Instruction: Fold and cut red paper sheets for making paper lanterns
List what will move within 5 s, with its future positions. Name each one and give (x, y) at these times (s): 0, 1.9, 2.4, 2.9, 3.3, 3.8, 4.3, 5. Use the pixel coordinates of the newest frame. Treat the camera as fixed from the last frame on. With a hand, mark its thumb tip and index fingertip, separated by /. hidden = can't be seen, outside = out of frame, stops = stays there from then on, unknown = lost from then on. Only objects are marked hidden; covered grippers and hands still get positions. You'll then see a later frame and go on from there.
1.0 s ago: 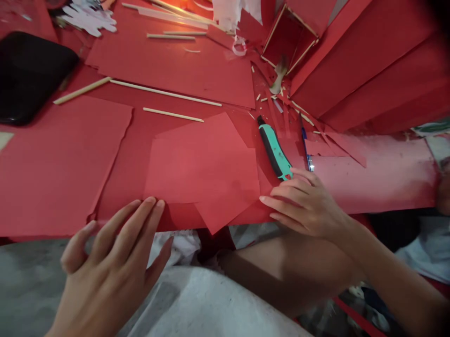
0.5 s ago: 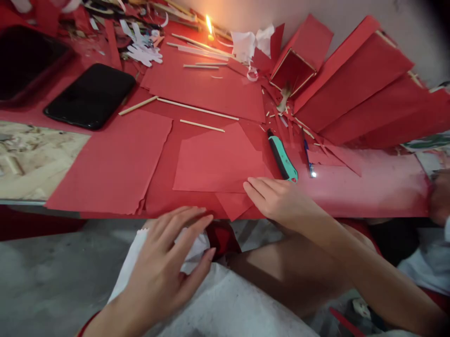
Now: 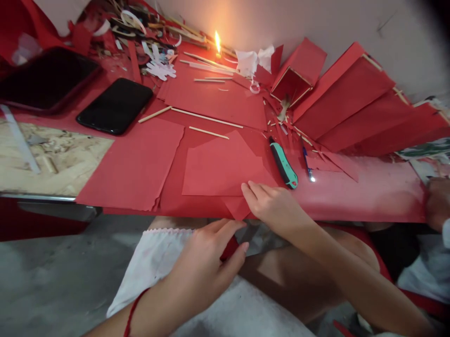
red paper sheet with creased edge: (225, 171) (217, 215) (223, 230) (304, 285) (248, 285) (217, 248) (218, 179) (239, 201)
right hand: (259, 193)/(246, 184) (229, 217)/(226, 217) (263, 231)/(264, 242) outside (287, 285)/(282, 276) (273, 246)/(275, 261) (302, 224)/(296, 212) (274, 189)/(262, 177)

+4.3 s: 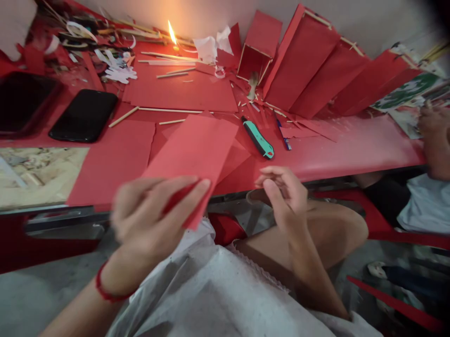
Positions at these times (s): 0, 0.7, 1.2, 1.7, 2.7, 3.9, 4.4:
red paper sheet with creased edge: (193, 164) (222, 179) (221, 185) (221, 186) (204, 191) (205, 180) (201, 179)
left hand: (183, 210)/(200, 196) (213, 202)/(228, 194) (220, 209)/(226, 189) (219, 159)/(222, 159) (210, 169)/(216, 159) (213, 170)/(221, 152) (213, 167)/(213, 155)
right hand: (265, 180)/(261, 173) (250, 163)/(237, 154) (248, 163)/(234, 158) (243, 162)/(235, 160) (231, 146)/(231, 135) (237, 151)/(231, 143) (228, 160)/(228, 146)

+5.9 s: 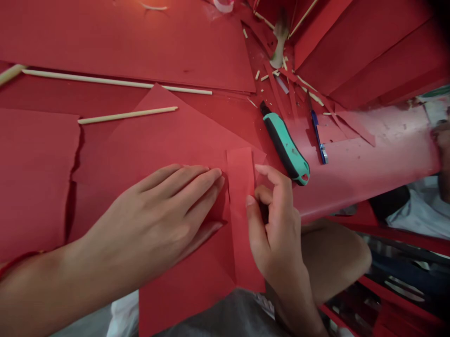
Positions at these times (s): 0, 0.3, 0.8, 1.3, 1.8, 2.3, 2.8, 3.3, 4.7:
red paper sheet with creased edge: (200, 248) (203, 214) (201, 214) (194, 174) (194, 171) (192, 173) (189, 182) hidden (215, 217)
flat red paper sheet: (165, 145) (165, 145) (165, 145) (135, 143) (123, 153) (120, 156) stops
narrow red paper strip: hidden hidden (254, 195) (242, 171) (257, 175) (283, 176) (340, 131) (309, 120) (309, 120)
left hand: (219, 218)/(222, 186) (220, 218)/(222, 198) (213, 217)/(223, 196) (224, 236)/(229, 204) (216, 229)/(227, 221) (226, 240)/(232, 215) (205, 258)/(221, 241) unknown
right hand: (256, 198)/(255, 166) (261, 179)/(262, 146) (264, 187)/(268, 154) (263, 198)/(270, 160) (269, 197)/(278, 170) (283, 208)/(297, 183) (360, 127)/(367, 109) (233, 136)/(230, 111) (294, 247)/(291, 214)

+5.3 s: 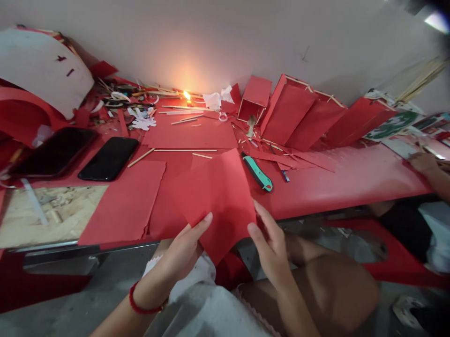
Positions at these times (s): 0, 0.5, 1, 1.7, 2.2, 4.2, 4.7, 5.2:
red paper sheet with creased edge: (217, 201) (214, 210) (212, 204) (211, 193) (212, 189) (217, 201) (219, 203) (213, 197)
left hand: (212, 213)/(221, 213) (188, 199)/(190, 171) (178, 228)/(191, 221) (176, 208)/(175, 214) (181, 195)/(173, 206) unknown
right hand: (249, 224)/(248, 202) (277, 208)/(268, 207) (235, 223)/(225, 227) (242, 208)/(242, 209) (241, 199)/(248, 206) (249, 212)/(234, 200) stops

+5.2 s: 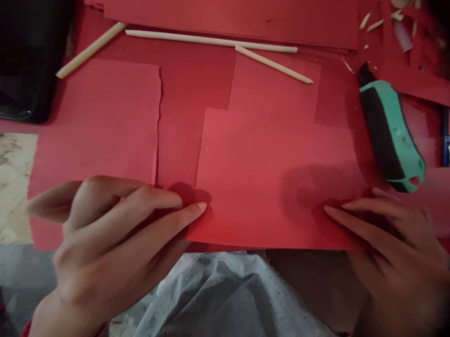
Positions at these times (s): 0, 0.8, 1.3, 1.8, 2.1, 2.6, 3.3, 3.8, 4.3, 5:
red paper sheet with creased edge: (274, 183) (278, 166) (273, 162) (274, 163) (272, 164) (276, 166) (272, 166) (274, 167) (277, 168) (285, 173)
left hand: (188, 226)/(206, 209) (204, 186)/(189, 200) unknown
right hand: (347, 223)/(329, 205) (333, 201)/(357, 218) (333, 197)/(388, 175) (358, 204)/(379, 201) (352, 208)/(362, 208) (360, 214)/(370, 204) (248, 249)/(262, 198) (265, 266)/(271, 204) (318, 252)/(334, 213) (314, 257)/(337, 216)

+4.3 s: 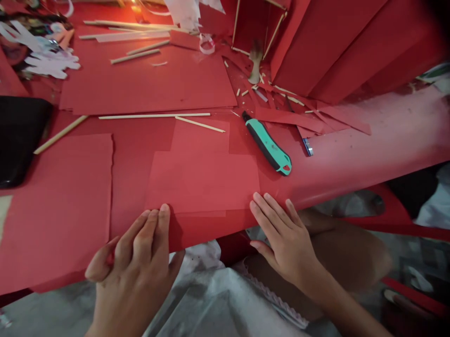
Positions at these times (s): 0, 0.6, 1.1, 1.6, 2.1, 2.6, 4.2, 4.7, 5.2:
red paper sheet with creased edge: (204, 183) (204, 184) (212, 209) (234, 178) (240, 205) (229, 215) (204, 96) (193, 53) (195, 51)
flat red paper sheet: (200, 138) (200, 138) (200, 138) (200, 138) (189, 170) (167, 170) hidden hidden hidden
left hand: (180, 244)/(164, 206) (181, 257)/(163, 218) (159, 263)/(130, 230) (198, 244)/(201, 214) (195, 237)/(188, 222) (125, 273)/(142, 260) unknown
right hand: (251, 236)/(248, 203) (246, 240)/(248, 204) (260, 238)/(254, 244) (296, 209)/(292, 209) (275, 235)/(277, 229) (267, 242)/(267, 238) unknown

